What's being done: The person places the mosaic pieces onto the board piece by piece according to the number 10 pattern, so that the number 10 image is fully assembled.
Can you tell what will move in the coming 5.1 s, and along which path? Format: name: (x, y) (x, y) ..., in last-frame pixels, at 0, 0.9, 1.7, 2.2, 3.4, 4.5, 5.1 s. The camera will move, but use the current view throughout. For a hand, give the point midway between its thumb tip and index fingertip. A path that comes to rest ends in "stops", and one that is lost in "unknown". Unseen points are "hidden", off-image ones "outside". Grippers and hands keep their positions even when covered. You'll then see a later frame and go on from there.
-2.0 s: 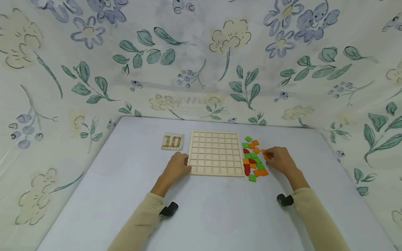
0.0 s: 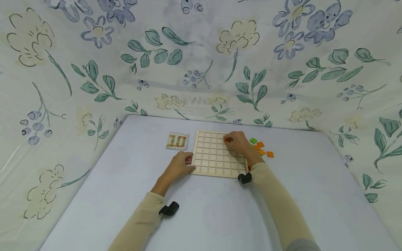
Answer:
red quarter-circle tile: (251, 152) (251, 152) (251, 152) (252, 152) (234, 141) stops
right hand: (214, 140) (250, 145) (238, 150) (239, 149) (223, 138) (220, 141) (240, 137)

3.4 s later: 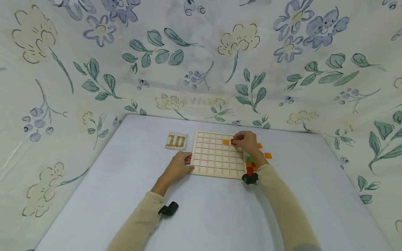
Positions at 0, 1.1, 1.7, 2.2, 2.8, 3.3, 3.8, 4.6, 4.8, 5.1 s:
green square tile: (252, 141) (252, 141) (252, 141) (251, 142) (251, 142) (244, 139) (234, 145) (232, 148) stops
right hand: (222, 139) (219, 141) (239, 137) (239, 139) (240, 139) (232, 138) (221, 144) stops

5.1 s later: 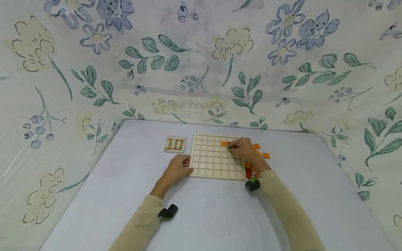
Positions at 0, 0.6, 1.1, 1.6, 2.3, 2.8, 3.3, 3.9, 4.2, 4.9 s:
orange square tile: (257, 146) (257, 146) (256, 146) (257, 146) (242, 142) (229, 151) (230, 155) stops
right hand: (219, 147) (244, 142) (244, 143) (245, 145) (231, 141) (217, 151) (219, 154) (219, 153) (227, 148) (240, 156)

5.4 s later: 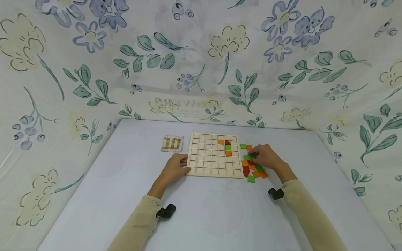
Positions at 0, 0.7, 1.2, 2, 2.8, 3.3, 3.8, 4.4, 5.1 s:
green square tile: (252, 156) (242, 152) (230, 157) stops
red quarter-circle tile: (246, 169) (246, 169) (246, 169) (246, 169) (246, 169) (246, 168) (249, 163) (253, 162) (252, 162)
right hand: (238, 157) (229, 154) (217, 158) (216, 157) (233, 162) (234, 167) (236, 166) stops

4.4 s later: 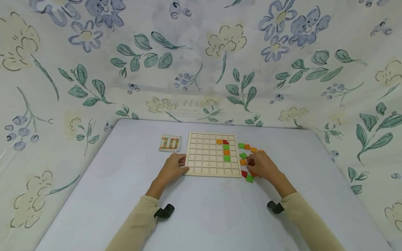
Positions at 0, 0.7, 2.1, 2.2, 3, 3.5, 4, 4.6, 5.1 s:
red quarter-circle tile: (251, 162) (250, 162) (228, 163) stops
orange square tile: (254, 150) (254, 150) (254, 150) (254, 150) (254, 150) (254, 150) (254, 150) (254, 149) (242, 153)
right hand: (235, 164) (235, 164) (214, 165) (213, 165) (213, 164) (222, 158) (241, 147) (241, 149) (229, 152)

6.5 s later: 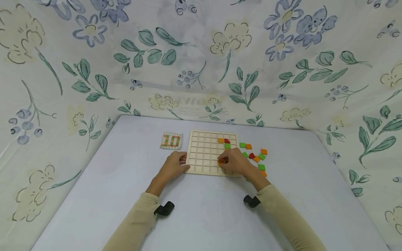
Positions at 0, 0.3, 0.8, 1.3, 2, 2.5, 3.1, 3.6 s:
red quarter-circle tile: (252, 155) (252, 155) (252, 155) (252, 154) (251, 150) (251, 152) (235, 154) (216, 160)
right hand: (208, 162) (208, 162) (231, 152) (239, 154) (238, 151) (238, 153) (221, 154) (203, 161)

